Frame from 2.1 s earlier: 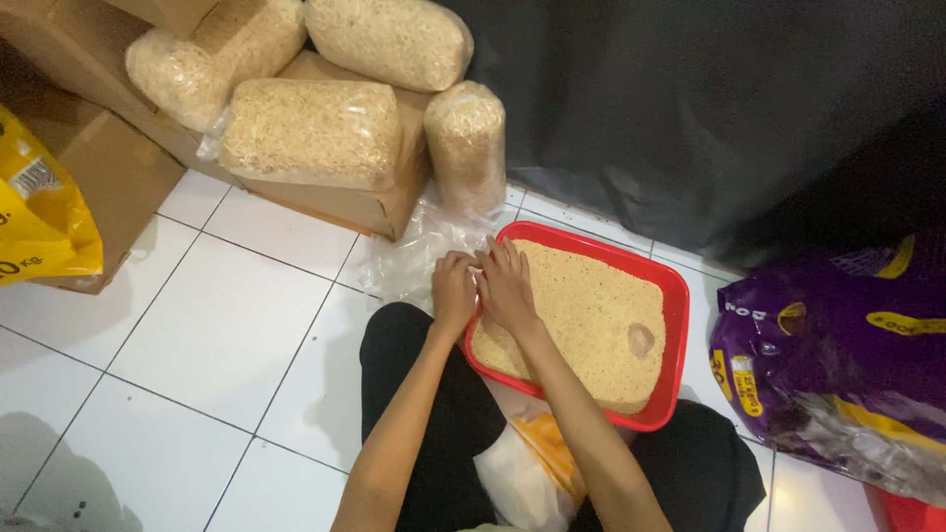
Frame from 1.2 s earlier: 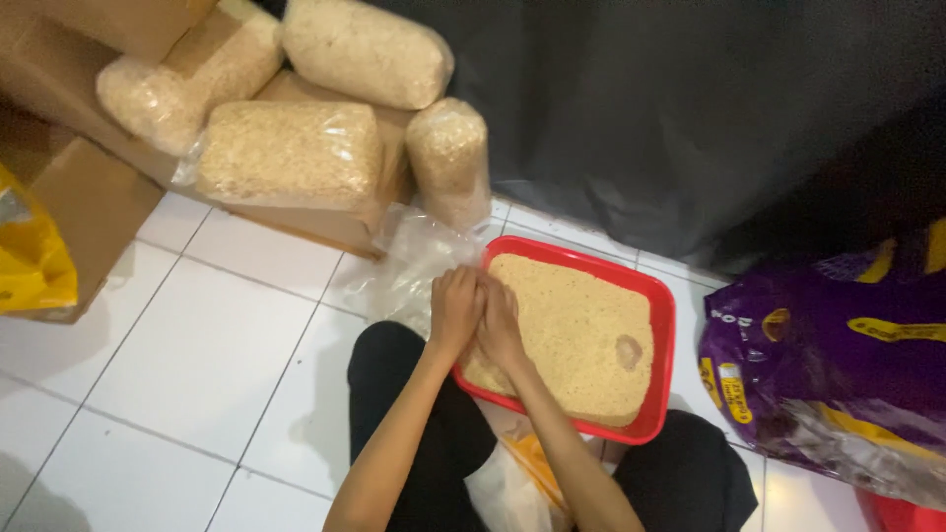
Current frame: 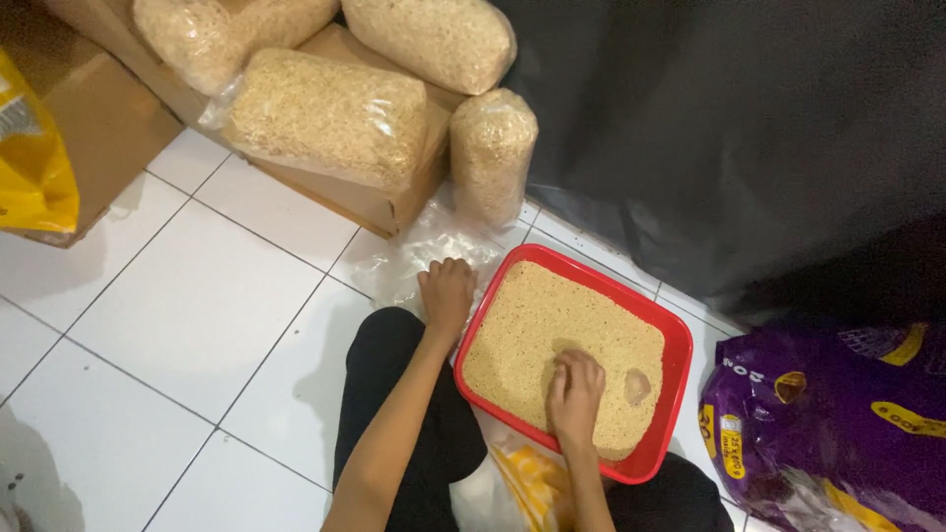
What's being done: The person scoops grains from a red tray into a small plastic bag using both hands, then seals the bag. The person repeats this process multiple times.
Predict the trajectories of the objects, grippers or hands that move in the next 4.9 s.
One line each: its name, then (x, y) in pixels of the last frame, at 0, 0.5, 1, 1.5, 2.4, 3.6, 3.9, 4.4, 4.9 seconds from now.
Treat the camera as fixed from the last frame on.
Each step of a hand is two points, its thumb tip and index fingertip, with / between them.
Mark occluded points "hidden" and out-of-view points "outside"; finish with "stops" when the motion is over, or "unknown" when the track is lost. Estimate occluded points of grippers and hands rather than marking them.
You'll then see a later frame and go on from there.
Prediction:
small clear plastic bag: (448, 251) (523, 290) (512, 297) (520, 305) (571, 327) (539, 335) (524, 324) stops
small clear scoop cup: (637, 387) (637, 387) (637, 387) (637, 387) (637, 387) (637, 387) (637, 387) (635, 337) (631, 332)
left hand: (474, 271)/(466, 276) (540, 329)/(539, 325) (513, 337)/(511, 313) (520, 346)/(529, 313) (535, 273)/(532, 242) (552, 355)/(553, 316) (539, 331)/(521, 287) (521, 340)/(501, 290) (521, 342)/(507, 296)
right hand: (563, 368)/(556, 360) (555, 353)/(560, 335) (543, 332)/(547, 324) (531, 356)/(527, 349) (589, 300)/(545, 276) (559, 353)/(536, 337) (583, 329)/(567, 304) (594, 351)/(606, 323) (594, 348)/(603, 320)

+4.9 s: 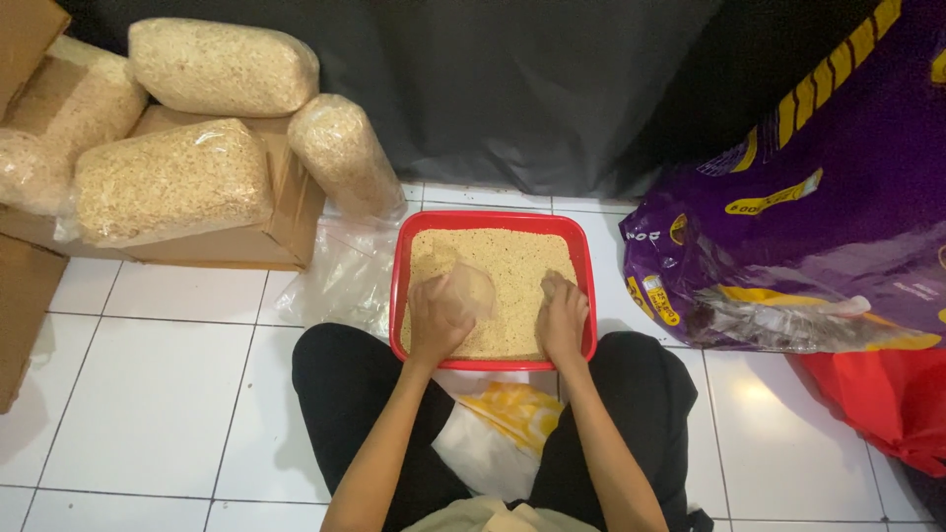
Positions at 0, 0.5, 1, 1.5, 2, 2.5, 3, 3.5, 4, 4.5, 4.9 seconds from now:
small clear scoop cup: (553, 285) (550, 292) (543, 302) (554, 298) (553, 293) (559, 268) (545, 272) (541, 304) (565, 302) (578, 318) (563, 316)
right hand: (544, 307)/(548, 279) (549, 295)/(557, 276) (545, 302)/(555, 281) (547, 308)/(562, 284) (540, 306)/(551, 286) (556, 277)/(556, 259) (546, 288)/(547, 265) (531, 315)/(545, 290) (568, 314)/(576, 294) (575, 340)/(583, 302) (564, 348)/(563, 327)

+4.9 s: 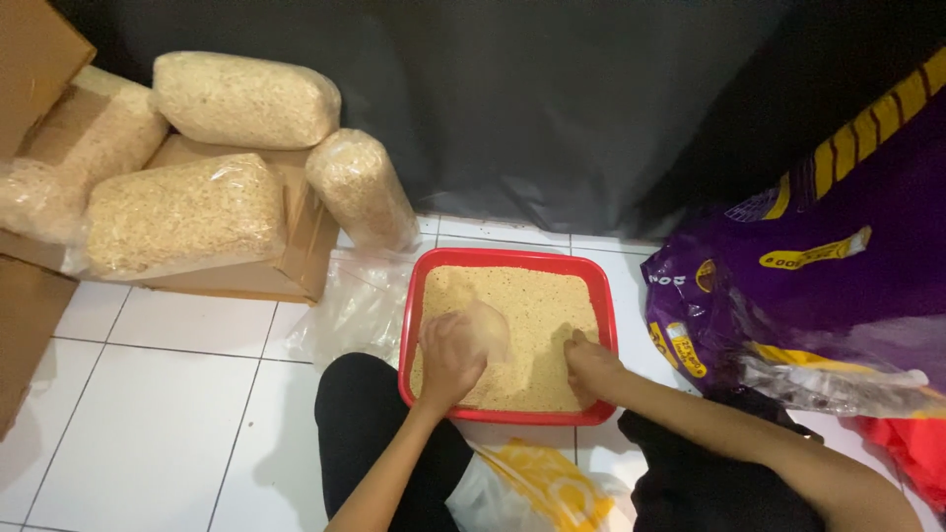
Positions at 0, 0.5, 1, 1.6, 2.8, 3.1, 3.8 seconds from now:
small clear plastic bag: (483, 332) (483, 332) (490, 338) (492, 337) (503, 339) stops
small clear scoop cup: (575, 349) (571, 357) (558, 331) (549, 323) (544, 322) stops
left hand: (485, 355)/(463, 320) (485, 354)/(460, 322) (490, 358)/(470, 323) (489, 359)/(471, 324) (501, 360)/(483, 326) stops
right hand: (575, 382)/(574, 360) (566, 380)/(561, 347) (556, 356)/(561, 319) (542, 346)/(554, 304) (537, 345)/(551, 301) (540, 346)/(536, 308) (535, 344)/(536, 309)

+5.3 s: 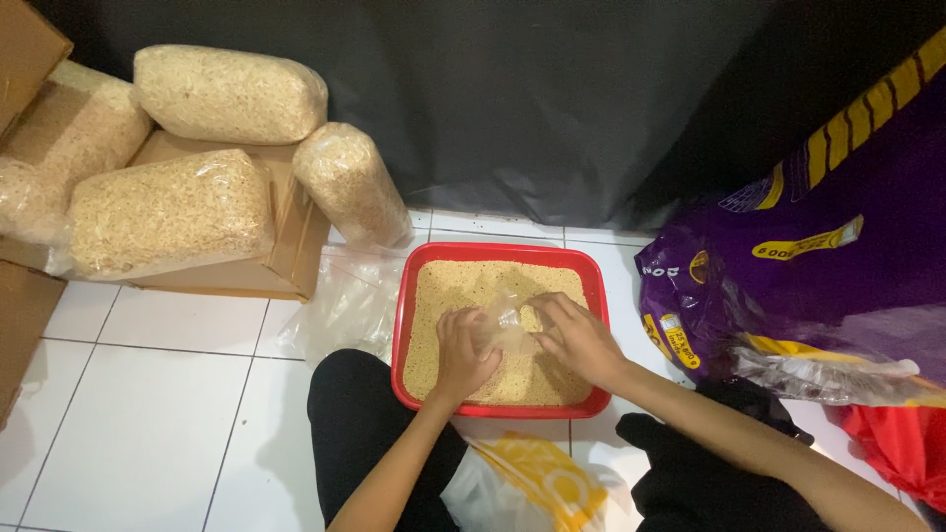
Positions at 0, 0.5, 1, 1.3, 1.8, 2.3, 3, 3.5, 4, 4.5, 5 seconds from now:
left hand: (497, 348)/(481, 313) (499, 346)/(483, 312) (495, 345)/(483, 312) (496, 347)/(484, 314) (497, 348)/(483, 315) (499, 348)/(483, 317) (498, 348)/(482, 316) (498, 348)/(484, 315) (499, 347)/(484, 315) (499, 344)/(483, 313) (479, 296)/(484, 282)
right hand: (538, 337)/(528, 304) (538, 335)/(534, 300) (535, 333)/(530, 300) (537, 333)/(534, 293) (542, 334)/(543, 291) (540, 336)/(539, 298) (541, 333)/(531, 298) (539, 330)/(544, 289) (536, 328)/(531, 291) (536, 333)/(528, 298) (550, 337)/(541, 305)

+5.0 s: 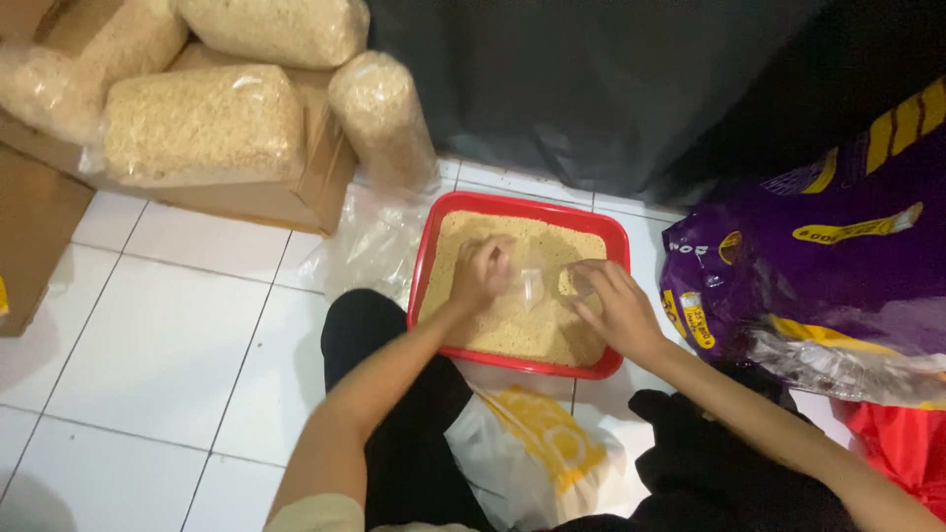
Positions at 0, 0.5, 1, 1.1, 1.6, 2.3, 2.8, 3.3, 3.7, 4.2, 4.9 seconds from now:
small clear plastic bag: (520, 291) (519, 288) (512, 294) (507, 295) (536, 287) (541, 275) (499, 294) (488, 309) (485, 278) (495, 288) (506, 279)
small clear scoop cup: (573, 282) (579, 279) (580, 267) (580, 266) (590, 245) (591, 257) (583, 304) (596, 321) (584, 333) (573, 329) (568, 318)
left hand: (508, 255)/(513, 242) (550, 255)/(527, 256) (516, 279)/(516, 263) (514, 274)/(514, 272) (536, 238)/(547, 237) (534, 230)/(544, 232) (489, 284)/(482, 261) (475, 276)/(477, 279) (461, 263)/(471, 250) (476, 269)/(469, 276) (498, 257)/(494, 256)
right hand: (575, 303)/(571, 270) (577, 302)/(579, 267) (576, 287)/(588, 248) (578, 289)/(590, 248) (591, 267)/(609, 230) (585, 277)/(602, 231) (579, 325)/(581, 296) (588, 352)/(592, 326) (583, 353)/(587, 336) (567, 344)/(569, 328) (566, 337)/(555, 304)

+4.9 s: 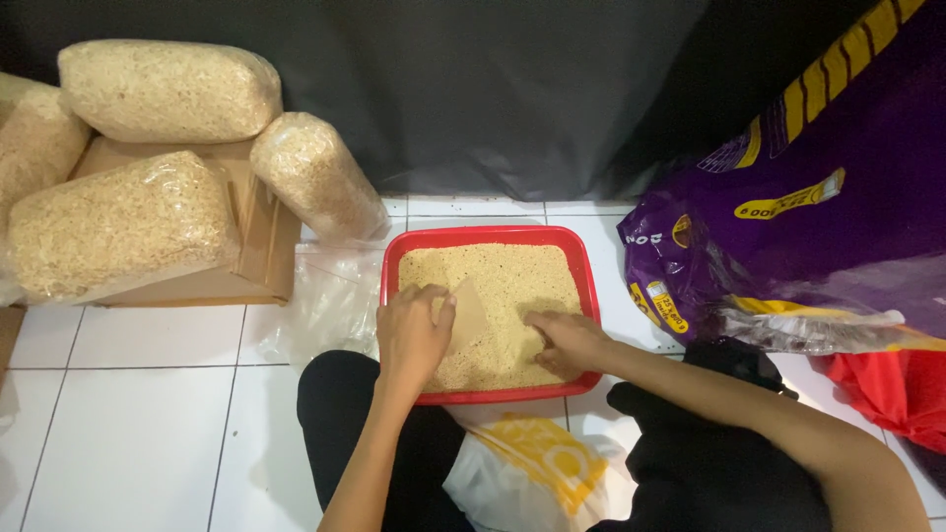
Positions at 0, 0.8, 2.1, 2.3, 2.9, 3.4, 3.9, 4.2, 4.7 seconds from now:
small clear plastic bag: (464, 318) (458, 319) (492, 314) stops
small clear scoop cup: (538, 337) (522, 309) (519, 294) stops
left hand: (450, 297)/(448, 296) (455, 365)/(438, 291) (491, 348)/(455, 291) stops
right hand: (540, 357)/(523, 325) (527, 335)/(525, 298) (523, 317)/(524, 279) (522, 318)/(520, 280) (529, 311)/(536, 265) (519, 314)/(518, 275) stops

